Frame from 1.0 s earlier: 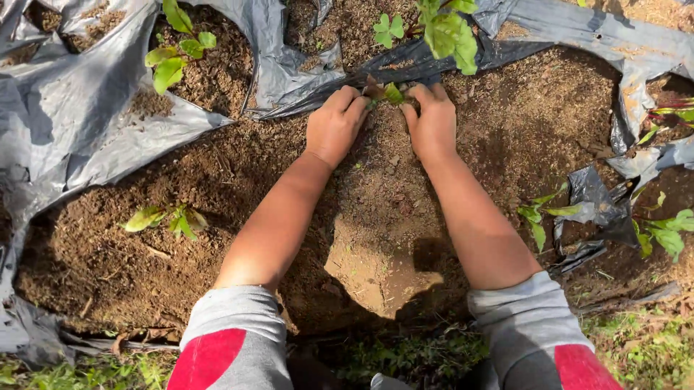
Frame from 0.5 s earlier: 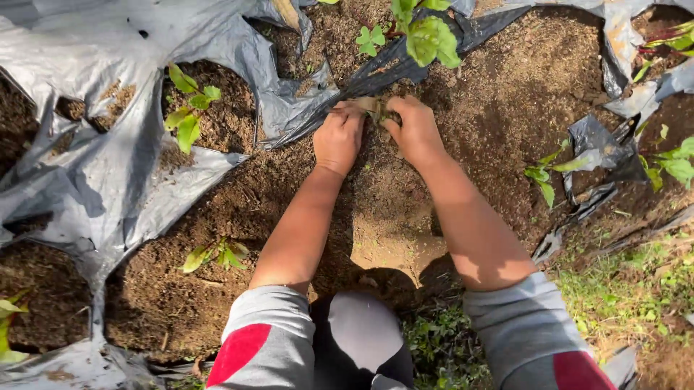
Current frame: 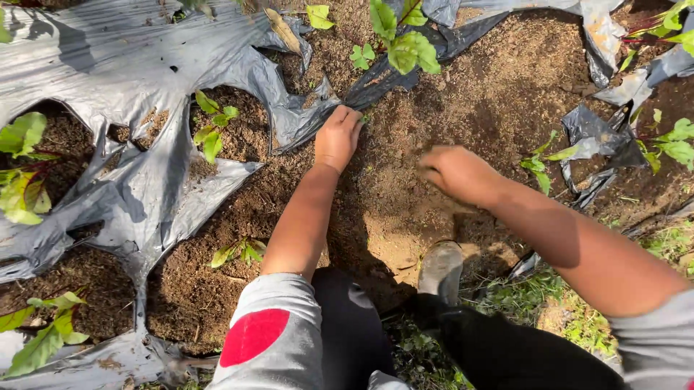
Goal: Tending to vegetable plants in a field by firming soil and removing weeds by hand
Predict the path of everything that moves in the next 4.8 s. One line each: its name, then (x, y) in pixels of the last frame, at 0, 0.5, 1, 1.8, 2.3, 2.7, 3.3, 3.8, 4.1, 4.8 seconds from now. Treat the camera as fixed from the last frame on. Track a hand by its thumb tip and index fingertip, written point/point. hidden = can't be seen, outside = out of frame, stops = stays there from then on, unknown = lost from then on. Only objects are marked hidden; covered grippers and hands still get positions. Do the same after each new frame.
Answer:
clover-like weed sprig: (362, 55) (362, 55) (353, 41) (323, 40) (340, 44) (339, 37) stops
left hand: (362, 121)/(360, 119) (343, 89)/(346, 86) (347, 65)/(351, 39) (344, 44)/(338, 47) (373, 56)/(365, 49) (367, 58)/(365, 58) (335, 76)/(350, 74) (362, 116)/(375, 97) (369, 117)/(370, 113) (380, 147)/(383, 138)
right hand: (425, 174)/(424, 176) (396, 125)/(393, 120) (414, 73)/(408, 67) (432, 111)/(431, 106) (428, 124)/(427, 119) (376, 80)/(375, 73) (399, 37)/(402, 40) (414, 107)/(412, 102) (437, 77)/(437, 67) (404, 132)/(392, 122)

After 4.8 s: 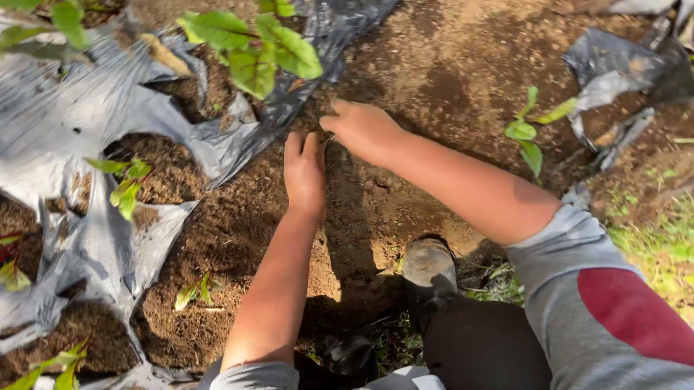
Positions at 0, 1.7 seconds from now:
left hand: (318, 153)/(319, 143) (271, 87)/(257, 41)
right hand: (341, 130)/(322, 122) outside

